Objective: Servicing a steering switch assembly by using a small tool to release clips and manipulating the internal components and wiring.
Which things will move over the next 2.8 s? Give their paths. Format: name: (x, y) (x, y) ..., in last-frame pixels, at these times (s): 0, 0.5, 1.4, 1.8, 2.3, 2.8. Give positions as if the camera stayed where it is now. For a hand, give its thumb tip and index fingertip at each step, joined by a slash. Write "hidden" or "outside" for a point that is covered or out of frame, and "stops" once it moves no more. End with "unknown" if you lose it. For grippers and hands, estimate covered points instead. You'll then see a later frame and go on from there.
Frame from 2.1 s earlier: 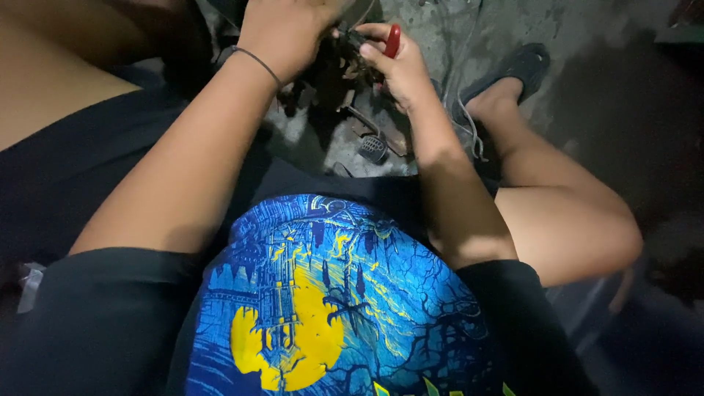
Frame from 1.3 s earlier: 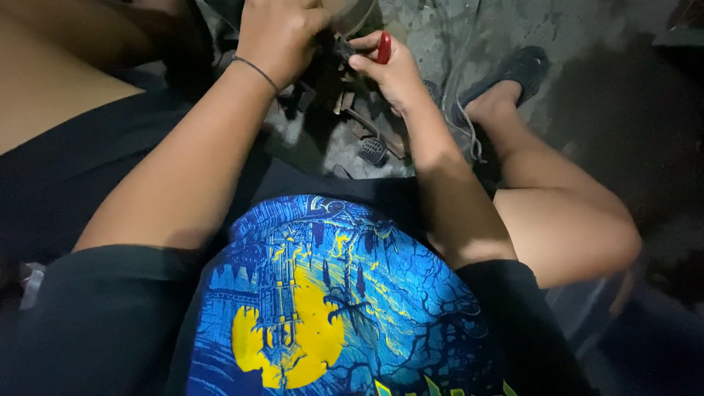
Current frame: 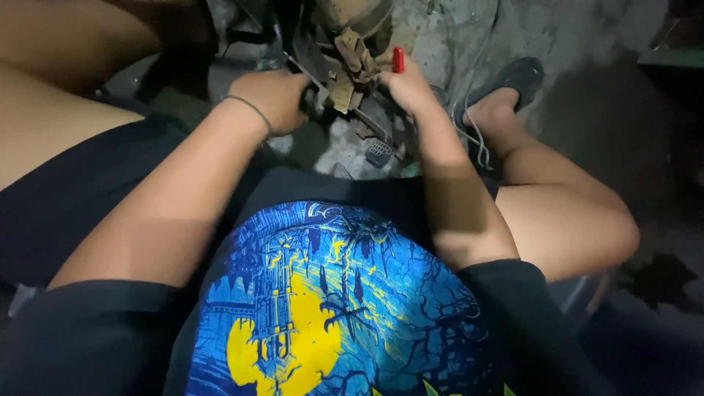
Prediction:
small red-handled tool: (398, 61) (368, 76) (386, 85) (382, 85) (369, 81) (365, 83)
left hand: (304, 116)/(305, 88) (345, 80)/(332, 52) (368, 86)/(352, 75) (365, 51)/(358, 57) (352, 78)/(355, 60) (360, 63)/(353, 58)
right hand: (383, 75)/(376, 60) (352, 74)/(362, 60) (364, 81)/(375, 83) (359, 82)/(366, 81) (350, 93)/(360, 69) (366, 89)/(369, 57)

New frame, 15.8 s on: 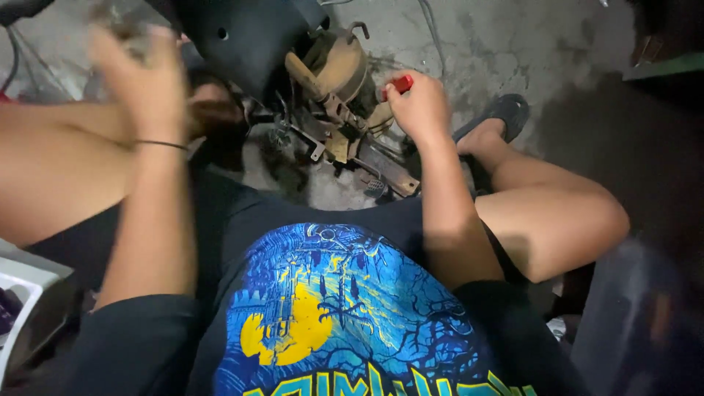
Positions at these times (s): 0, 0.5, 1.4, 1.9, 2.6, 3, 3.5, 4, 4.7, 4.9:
small red-handled tool: (400, 85) (361, 95) (342, 116) (334, 127) (346, 124) (347, 120) (341, 134) (330, 138) (345, 124) (328, 133)
left hand: (154, 34)/(143, 35) (343, 115)/(325, 112) (347, 121)/(327, 113) (351, 127)/(330, 112) (347, 125)/(332, 120) (350, 127)/(335, 119) (349, 117)/(334, 114) (350, 116)/(335, 112) (356, 122)/(332, 115) (354, 123)/(338, 117)
right hand: (392, 86)/(388, 86) (385, 97)/(389, 90) (372, 123)/(361, 118) (347, 129)/(350, 115) (356, 118)/(356, 118) (353, 121)/(354, 115) (346, 136)/(357, 119) (350, 137)/(360, 120) (353, 132)/(359, 118) (349, 141)/(361, 123)

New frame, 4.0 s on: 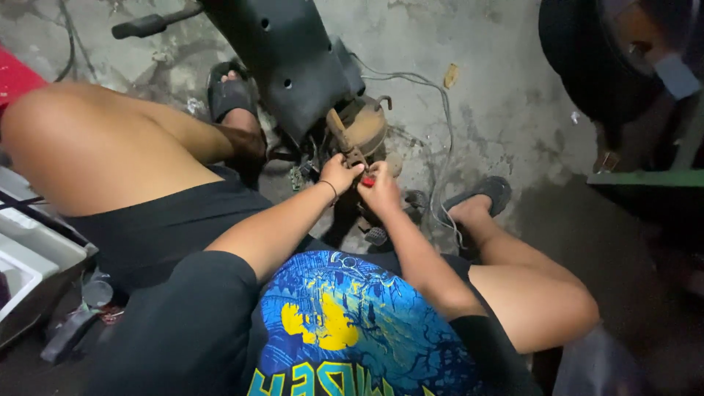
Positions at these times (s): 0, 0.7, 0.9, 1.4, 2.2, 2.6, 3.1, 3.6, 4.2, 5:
small red-handled tool: (368, 180) (378, 172) (368, 176) (400, 164) (367, 172) (365, 161) stops
yellowish wood block: hidden hidden hidden hidden hidden hidden (380, 190) (392, 168) (390, 164) (409, 151)
left hand: (363, 168)/(348, 162) (368, 174)/(347, 164) (366, 175)/(351, 166) (361, 165)/(349, 165) (363, 180)/(347, 164) (366, 181)/(344, 162) (371, 177)/(341, 160) (373, 178)/(346, 162) (373, 175)/(348, 165) (371, 185)/(358, 185)
right hand: (360, 186)/(372, 173) (362, 182)/(369, 171) (359, 189)/(372, 175) (387, 166)/(392, 179) (350, 186)/(353, 191) (355, 196)/(362, 198) (390, 195)/(403, 198) (404, 175)/(407, 163) (402, 172)/(403, 159) (398, 151)/(409, 152)

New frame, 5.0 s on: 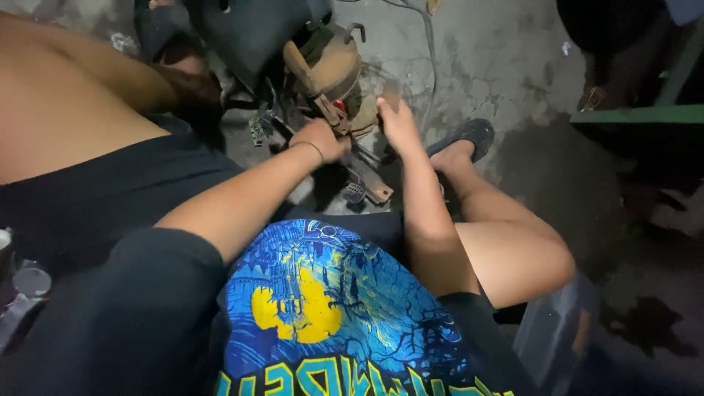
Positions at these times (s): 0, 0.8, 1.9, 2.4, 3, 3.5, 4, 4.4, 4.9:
yellowish wood block: (389, 95) (432, 85) (332, 109) stops
hammer with red neck: hidden hidden (293, 103) (280, 71) (289, 68) (293, 62) (290, 98) (289, 68) (288, 102)
left hand: (347, 135)/(334, 136) (379, 118)/(375, 125) (269, 118)/(276, 109) (261, 124)/(267, 81) (258, 106)/(273, 69) (262, 104)/(281, 66) (269, 126)/(276, 94) (271, 123)/(277, 79) (269, 134)/(277, 98)
right hand: (376, 95)/(389, 95) (426, 87)/(443, 83) (338, 127)/(327, 103) stops

